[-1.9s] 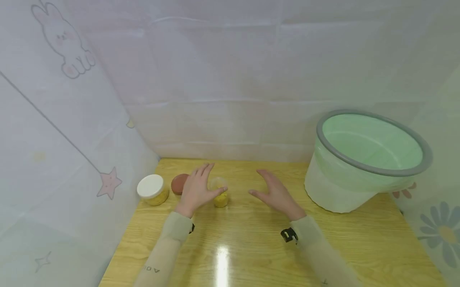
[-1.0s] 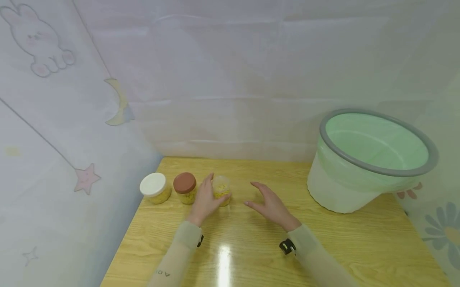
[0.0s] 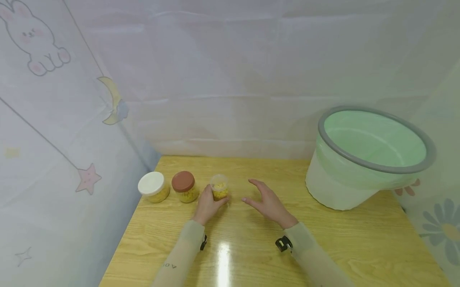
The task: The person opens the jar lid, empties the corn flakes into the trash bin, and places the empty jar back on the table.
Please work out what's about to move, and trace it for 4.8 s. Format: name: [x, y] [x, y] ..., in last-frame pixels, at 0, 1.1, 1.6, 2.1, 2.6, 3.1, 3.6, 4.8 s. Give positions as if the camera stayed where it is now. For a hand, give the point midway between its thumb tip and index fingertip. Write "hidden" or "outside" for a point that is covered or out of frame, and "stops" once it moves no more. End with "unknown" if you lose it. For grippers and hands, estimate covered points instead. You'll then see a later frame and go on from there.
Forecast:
clear plastic jar: [220, 189] [229, 182] [237, 183] [242, 185] [245, 186] [247, 189] [245, 192] [252, 202]
translucent round jar lid: [219, 182] [228, 175] [236, 176] [242, 178] [243, 179] [246, 181] [245, 185] [252, 198]
yellow corn flakes: [221, 192] [230, 187] [237, 189] [242, 190] [246, 191] [247, 190] [246, 192] [253, 202]
left hand: [227, 193] [237, 188] [243, 189] [248, 192] [243, 188] [254, 181] [262, 188] [270, 200]

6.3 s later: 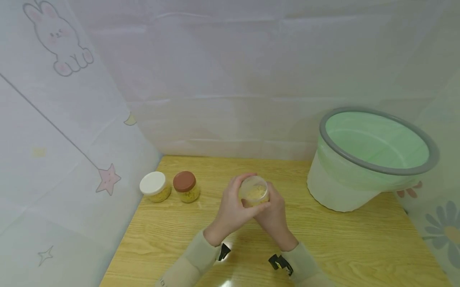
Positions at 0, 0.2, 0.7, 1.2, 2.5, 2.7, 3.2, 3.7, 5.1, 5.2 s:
clear plastic jar: [255, 195] [260, 192] [265, 190] [255, 196] [255, 196] [255, 197] [265, 193] [260, 195] [266, 194] [268, 193]
translucent round jar lid: [254, 190] [259, 186] [265, 183] [254, 192] [253, 191] [254, 192] [264, 187] [258, 190] [248, 191] [247, 190]
yellow corn flakes: [257, 195] [262, 194] [267, 194] [256, 196] [256, 196] [256, 197] [266, 196] [262, 198] [268, 198] [269, 197]

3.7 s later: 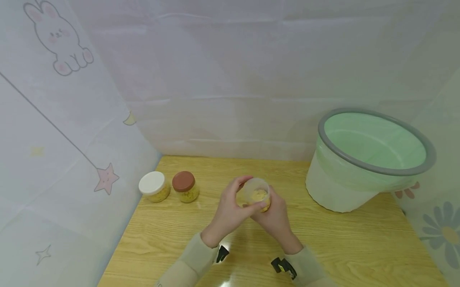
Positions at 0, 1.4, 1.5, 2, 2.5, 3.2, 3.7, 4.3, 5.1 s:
clear plastic jar: [258, 196] [265, 195] [266, 194] [270, 193] [274, 192] [289, 188] [315, 184] [360, 185] [426, 192]
translucent round jar lid: [256, 191] [247, 192] [245, 191] [244, 190] [243, 189] [241, 191] [242, 194] stops
yellow corn flakes: [260, 199] [266, 199] [268, 198] [271, 197] [275, 196] [289, 192] [315, 189] [357, 191] [426, 199]
left hand: [265, 191] [260, 192] [259, 192] [256, 190] [252, 189] [249, 191] [250, 195] stops
right hand: [255, 199] [261, 198] [262, 197] [267, 197] [272, 196] [287, 189] [313, 185] [357, 182] [433, 182]

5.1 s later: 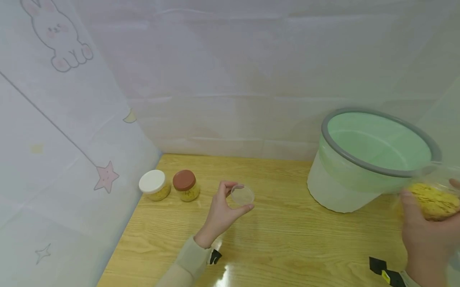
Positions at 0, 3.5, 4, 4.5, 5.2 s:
clear plastic jar: [432, 194] hidden [425, 158] [425, 154] [422, 153]
yellow corn flakes: [432, 201] hidden [426, 164] [425, 159] [421, 158]

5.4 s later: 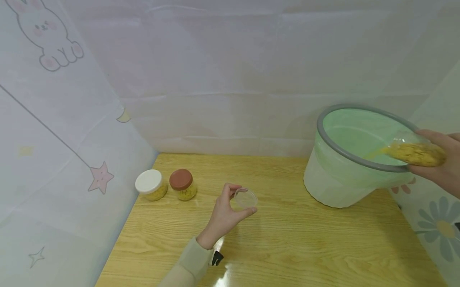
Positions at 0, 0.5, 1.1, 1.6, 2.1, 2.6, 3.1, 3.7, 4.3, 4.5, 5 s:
right hand: [428, 144] [426, 142] [432, 141] [433, 143] [428, 140] [424, 141] [430, 145] [427, 143] [420, 143] [416, 144] [412, 144]

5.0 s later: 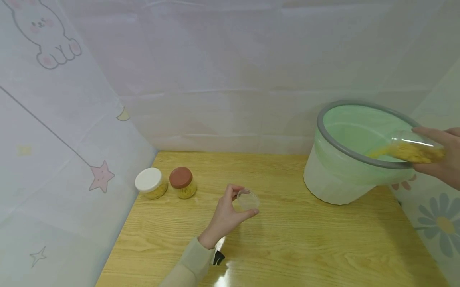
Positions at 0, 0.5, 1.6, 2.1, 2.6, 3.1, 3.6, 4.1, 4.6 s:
yellow corn flakes: [414, 152] [414, 151] [415, 151] [404, 150] [406, 150] [405, 151] [405, 152] [396, 153] [396, 152]
right hand: [413, 141] [425, 142] [427, 143] [424, 144] [426, 143] [428, 143] [430, 146] [429, 147] [426, 144]

